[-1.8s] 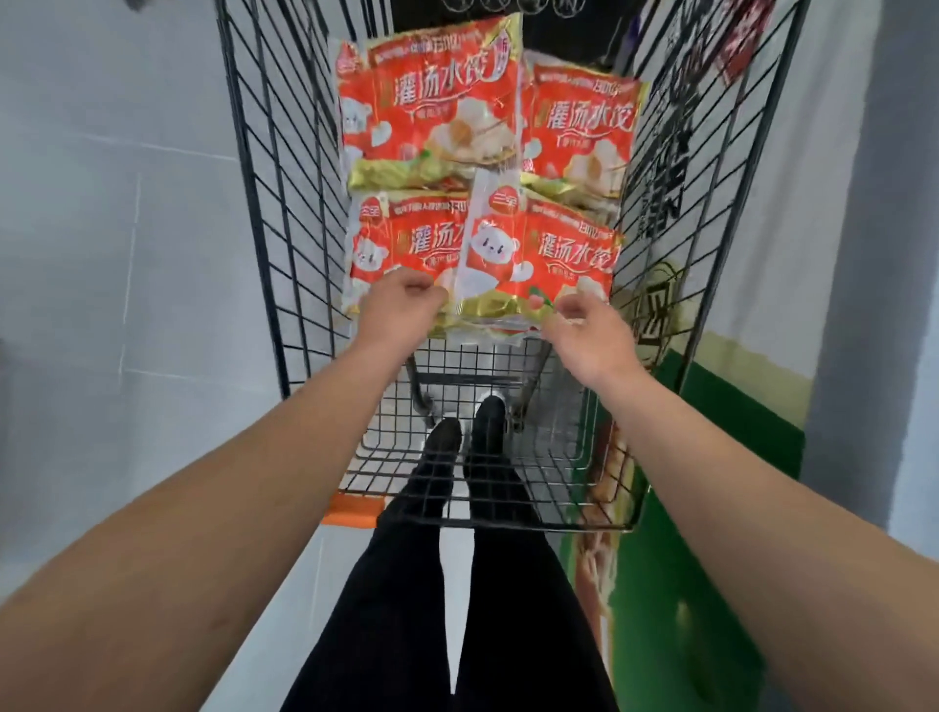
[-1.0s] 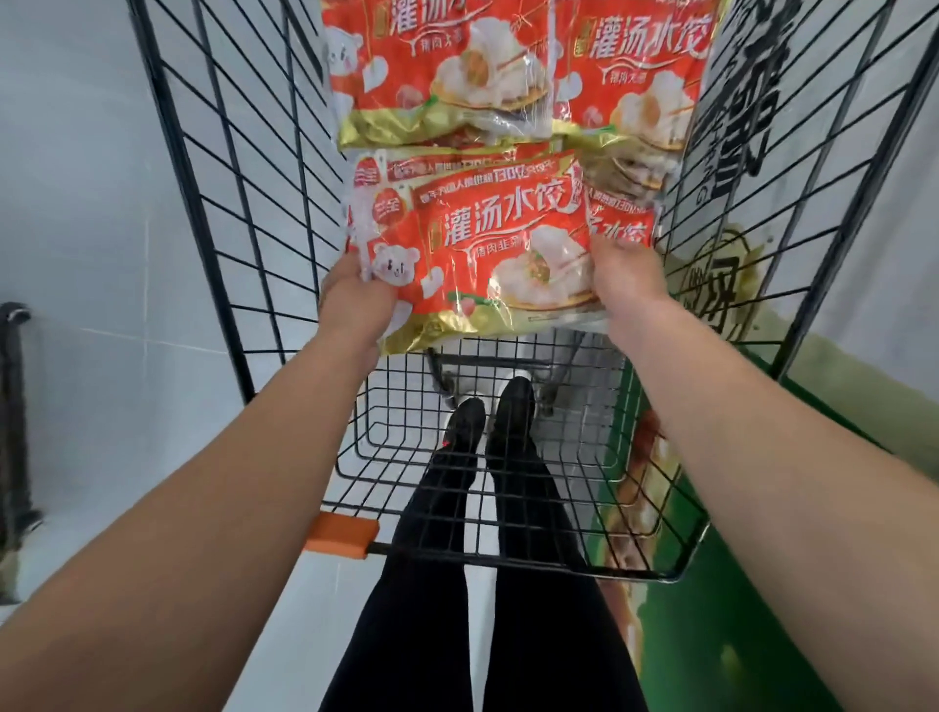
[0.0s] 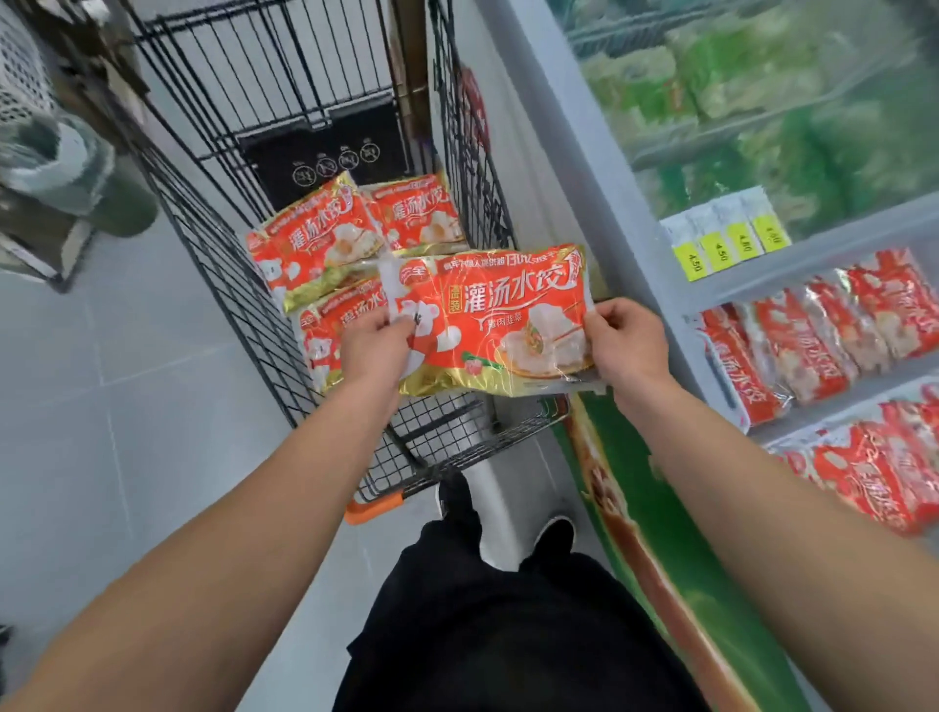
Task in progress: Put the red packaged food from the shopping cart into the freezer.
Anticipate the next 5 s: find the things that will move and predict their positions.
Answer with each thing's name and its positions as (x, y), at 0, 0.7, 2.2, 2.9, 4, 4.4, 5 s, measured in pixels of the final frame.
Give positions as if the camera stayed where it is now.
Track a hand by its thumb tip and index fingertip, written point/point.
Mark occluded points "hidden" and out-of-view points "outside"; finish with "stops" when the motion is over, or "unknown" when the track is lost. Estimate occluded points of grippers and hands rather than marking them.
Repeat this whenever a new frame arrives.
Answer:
red dumpling bag with gold trim: (491, 320) (827, 514) (896, 493) stops
red dumpling bag with gold trim: (337, 320) (337, 320) (337, 320) (337, 320) (337, 320) (337, 320) (376, 328)
left hand: (414, 323)/(420, 325) (770, 469)/(785, 489) (895, 478)/(873, 465) outside/(914, 474) (325, 451)/(310, 417) (315, 339)/(304, 322) (335, 321)/(326, 322)
right hand: (584, 311)/(578, 326) outside outside/(938, 559) outside (437, 426)/(440, 387) (412, 321)/(418, 301) (411, 292)/(418, 291)

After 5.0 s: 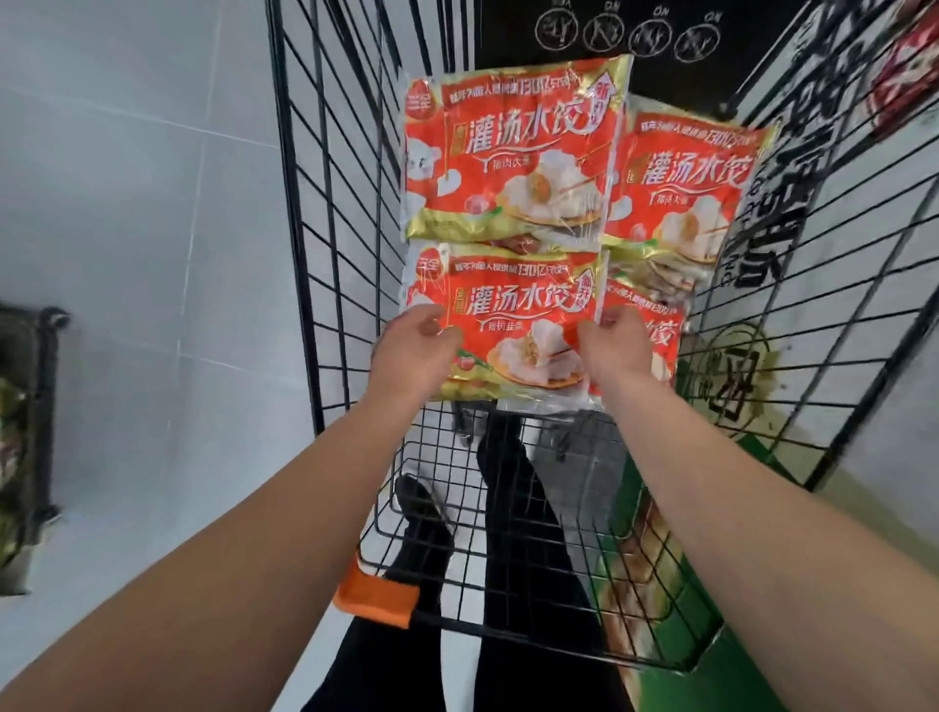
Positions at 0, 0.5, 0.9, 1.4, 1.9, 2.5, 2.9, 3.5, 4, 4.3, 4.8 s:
red dumpling bag with gold trim: (506, 320) (542, 330) (545, 343) (499, 586) outside outside outside outside outside outside outside
left hand: (458, 324)/(446, 304) (456, 305)/(448, 298) (452, 346)/(454, 337) (327, 552)/(316, 579) outside outside outside outside outside outside outside
right hand: (584, 320)/(594, 316) (647, 334)/(629, 326) (668, 356)/(643, 356) (701, 657)/(668, 658) outside outside outside outside outside outside outside

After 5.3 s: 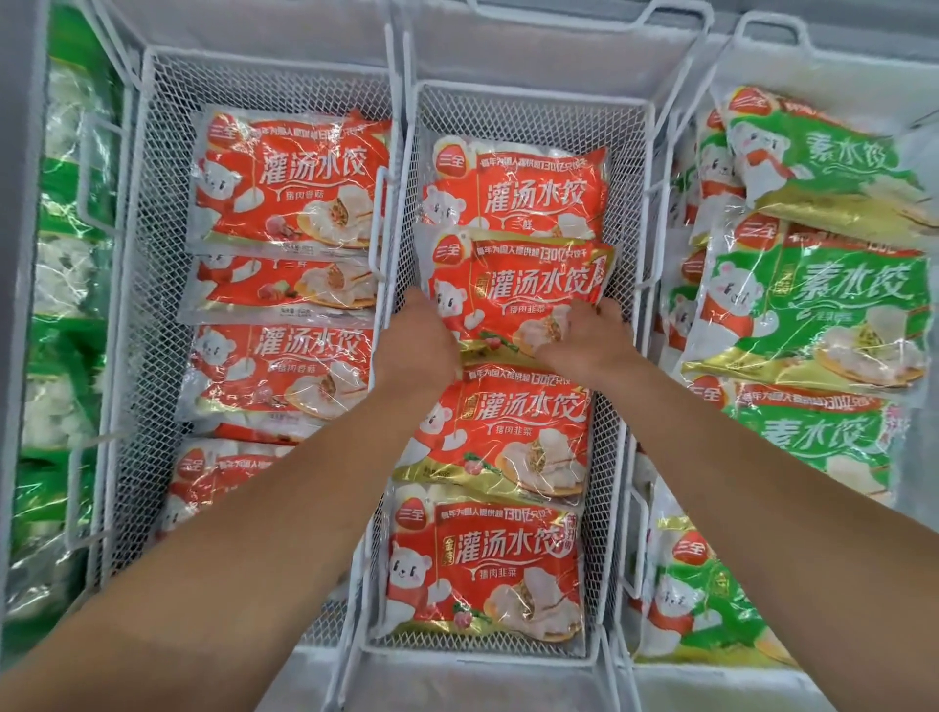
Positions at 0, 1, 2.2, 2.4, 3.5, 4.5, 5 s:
left hand: (439, 329)/(422, 306) (461, 478)/(426, 424) outside outside outside outside outside
right hand: (530, 350)/(562, 308) (538, 522)/(541, 469) outside outside outside outside outside

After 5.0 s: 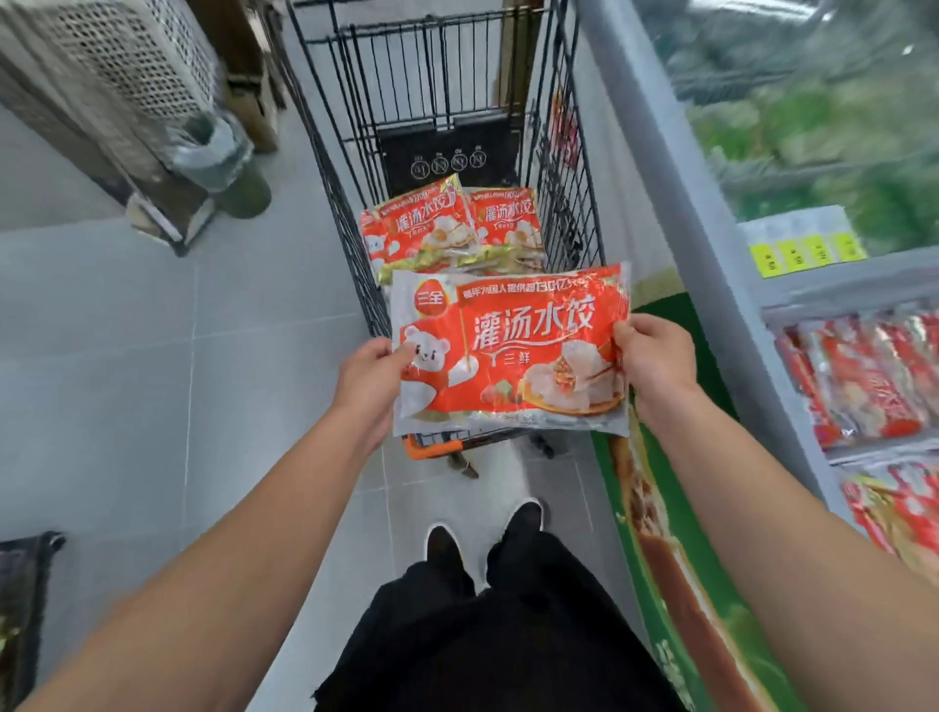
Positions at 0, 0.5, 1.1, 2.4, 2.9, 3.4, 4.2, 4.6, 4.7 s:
red dumpling bag with clear edges: (511, 349) (826, 478) outside outside stops
left hand: (419, 343)/(418, 359) (741, 424)/(729, 439) outside outside outside outside (537, 382)/(512, 352) (447, 326)/(430, 316) (447, 318)/(429, 308)
right hand: (617, 323)/(599, 336) outside outside outside outside outside (631, 397)/(638, 362) (535, 333)/(542, 315) (529, 321)/(534, 308)

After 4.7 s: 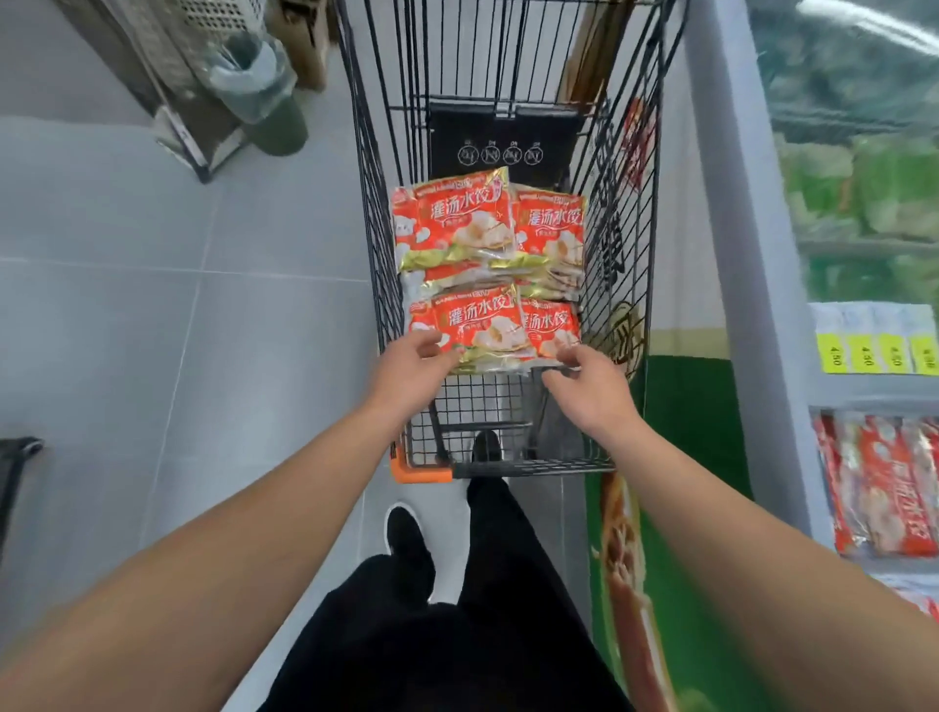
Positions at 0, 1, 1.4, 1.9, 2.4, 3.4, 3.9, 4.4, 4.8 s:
red dumpling bag with gold trim: (469, 323) (480, 325) (498, 337) (510, 331) (562, 439) outside outside (911, 710) outside
left hand: (459, 349)/(442, 330) (447, 329)/(431, 322) (439, 341)/(437, 344) (437, 329)/(442, 328) (446, 395)/(453, 400) outside (937, 639)/outside (881, 633)/(875, 615) (934, 666)/(915, 628)
right hand: (547, 368)/(555, 352) (534, 328)/(529, 325) (551, 336)/(548, 331) (576, 330)/(572, 330) (665, 465)/(657, 461) outside outside outside outside

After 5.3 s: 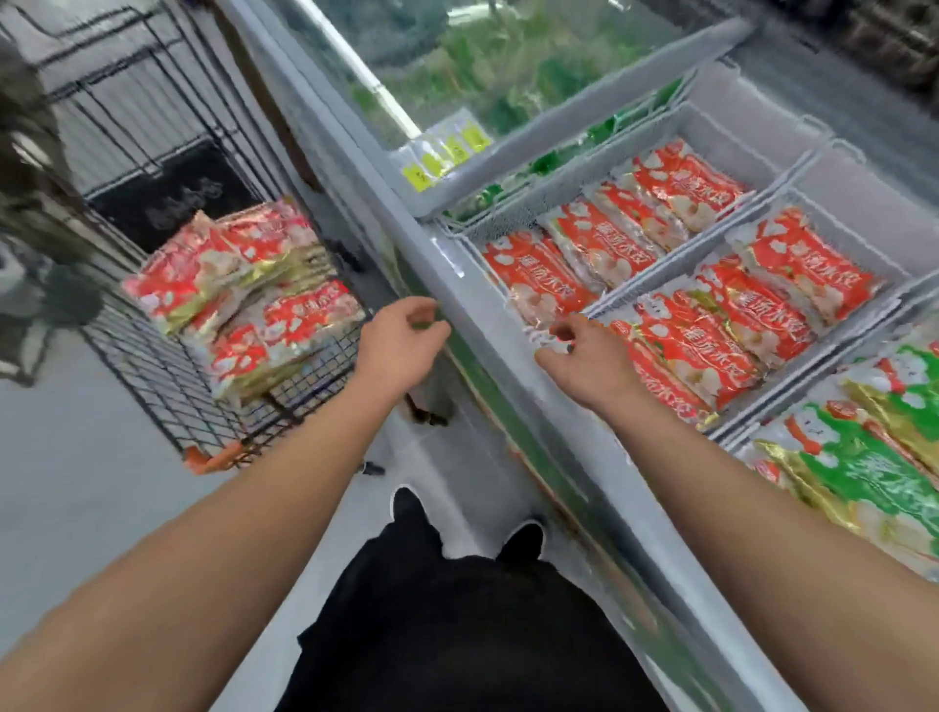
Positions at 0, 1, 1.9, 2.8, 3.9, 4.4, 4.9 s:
red dumpling bag with clear edges: (311, 314) (311, 314) (308, 322) (294, 359) (369, 376) (600, 388) (702, 353)
left hand: (451, 323)/(438, 306) (108, 365)/(114, 361) (265, 340)/(262, 344) (221, 369)/(230, 378) (241, 376)/(248, 381) (521, 350)/(520, 369) (669, 277)/(661, 289)
right hand: (539, 351)/(549, 331) (202, 334)/(221, 321) (288, 309)/(300, 310) (313, 319)/(304, 319) (423, 352)/(406, 359) (714, 424)/(698, 425) (805, 393)/(784, 398)

